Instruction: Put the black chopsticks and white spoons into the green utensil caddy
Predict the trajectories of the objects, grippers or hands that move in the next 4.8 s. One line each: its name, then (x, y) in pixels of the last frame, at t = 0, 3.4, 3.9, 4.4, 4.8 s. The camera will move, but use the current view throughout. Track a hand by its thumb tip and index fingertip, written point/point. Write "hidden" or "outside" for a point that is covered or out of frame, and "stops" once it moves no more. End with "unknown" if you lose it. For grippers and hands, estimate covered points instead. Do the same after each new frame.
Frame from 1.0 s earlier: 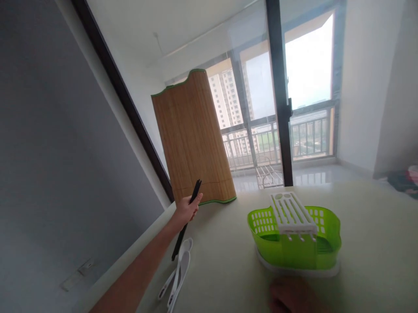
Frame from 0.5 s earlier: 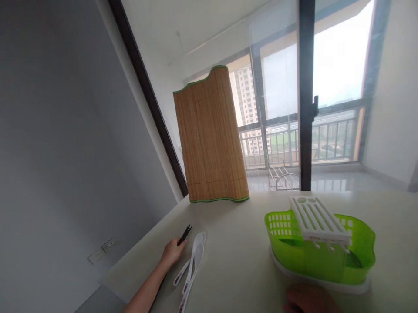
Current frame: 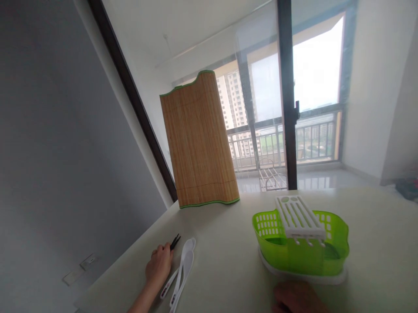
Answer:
pair of black chopsticks: (159, 264) (157, 283) stops
white plastic spoon: (178, 268) (190, 260) (245, 259) (265, 259) (284, 259)
white plastic spoon: (182, 271) hidden hidden hidden (320, 261)
left hand: (171, 251)/(170, 249) (186, 270)/(193, 259) (243, 269)/(249, 262) unknown

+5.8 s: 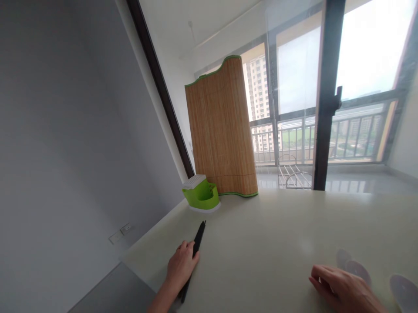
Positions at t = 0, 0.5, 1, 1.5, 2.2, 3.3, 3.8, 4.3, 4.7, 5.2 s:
green utensil caddy: (201, 194) (201, 194) (201, 194) (200, 191) (215, 200) (309, 214) (315, 214) stops
pair of black chopsticks: (193, 259) (288, 273) (310, 276) (313, 280) (313, 280) (313, 280) (313, 280) (308, 283) (257, 258) (258, 254)
left hand: (195, 252)/(195, 246) (293, 297)/(284, 271) (329, 310)/(311, 281) (213, 202)/(208, 195) (228, 207)/(229, 208) (356, 230)/(353, 231) (314, 241)/(313, 239) (304, 280)/(297, 275) (268, 257)/(273, 256) (268, 247)/(275, 249)
right hand: (312, 277)/(322, 290) (313, 274)/(321, 288) (318, 272)/(319, 279) (316, 274)/(313, 274) (315, 273)/(316, 277) (318, 276)/(312, 275) (318, 275)/(313, 271) (317, 276)/(313, 277) (318, 276)/(317, 280) (318, 276)/(315, 280)

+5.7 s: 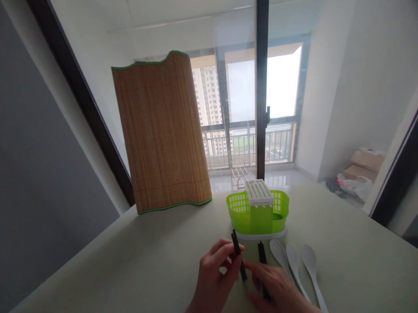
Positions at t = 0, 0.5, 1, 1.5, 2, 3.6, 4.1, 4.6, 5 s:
pair of black chopsticks: (239, 255) (226, 221) (230, 176) (243, 192) stops
pair of black chopsticks: (265, 274) (265, 274) (265, 274) (265, 274) (265, 274) (207, 273) (216, 264) (200, 275) (244, 258)
left hand: (240, 256)/(245, 251) (227, 223)/(230, 218) (231, 173)/(231, 169) (243, 189)/(243, 187) (238, 197)/(238, 191) (224, 257)/(231, 258) (228, 268)/(233, 269) (223, 266)/(227, 267) (244, 247)/(247, 246)
right hand: (253, 296)/(242, 269) (255, 283)/(244, 271) (257, 277)/(247, 270) (258, 281)/(250, 277) (257, 274)/(260, 282) (257, 280)/(260, 288) (257, 278)/(252, 279) (258, 276)/(255, 280) (254, 290)/(244, 261)

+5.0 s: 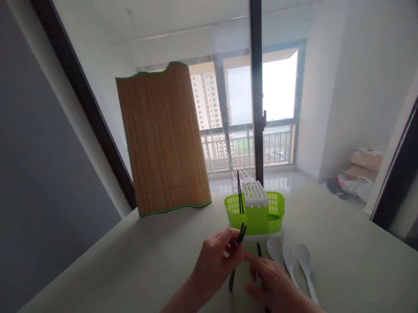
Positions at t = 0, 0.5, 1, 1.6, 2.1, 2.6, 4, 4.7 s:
pair of black chopsticks: (237, 256) (241, 247) (223, 179) (237, 192) stops
pair of black chopsticks: (263, 276) (263, 276) (263, 276) (263, 276) (258, 269) hidden (244, 249) (226, 182)
left hand: (239, 246)/(242, 245) (241, 243)/(243, 241) (223, 174)/(223, 173) (238, 187)/(237, 187) (233, 219)/(233, 225) unknown
right hand: (250, 289)/(240, 261) (249, 280)/(252, 287) (253, 283)/(242, 278) (251, 285)/(244, 285) (252, 288)/(247, 288) (250, 282)/(247, 289) (249, 287)/(251, 290) (254, 292)/(244, 288)

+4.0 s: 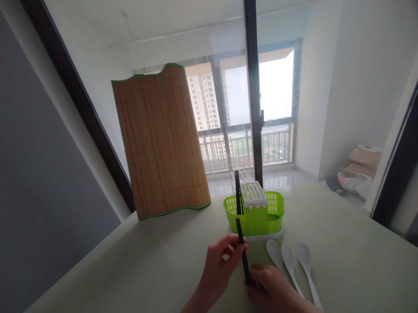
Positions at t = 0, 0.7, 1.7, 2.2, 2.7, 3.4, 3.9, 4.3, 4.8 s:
pair of black chopsticks: (244, 251) (224, 184) (235, 193) stops
white plastic spoon: (279, 263) (279, 263) (279, 263) (276, 262) (252, 243) (239, 214) (228, 199) (232, 201) (232, 201)
left hand: (244, 245)/(246, 246) (222, 178)/(223, 175) (232, 196)/(235, 194) (268, 250)/(266, 251) (248, 226)/(247, 228) (228, 204)/(227, 202) (225, 191)/(223, 193) (225, 195)/(224, 190) (248, 246)/(251, 245)
right hand: (250, 289)/(252, 293) (256, 294)/(246, 290) (250, 297)/(246, 297) (241, 297)/(249, 303) (259, 257)/(258, 247) (258, 271)/(248, 261) (257, 276)/(248, 274) (257, 275)/(249, 275) (278, 236)/(275, 235)

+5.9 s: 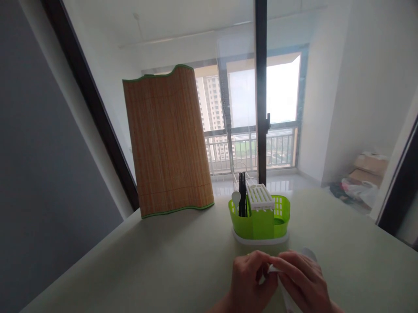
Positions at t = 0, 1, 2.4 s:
white plastic spoon: (281, 283) (235, 198) (235, 202)
white plastic spoon: (312, 260) (314, 273) (286, 262)
left hand: (270, 274)/(275, 271) (232, 190)/(230, 190) (260, 266)/(262, 264)
right hand: (283, 272)/(271, 260) (287, 245)/(280, 241) (277, 239)/(273, 239)

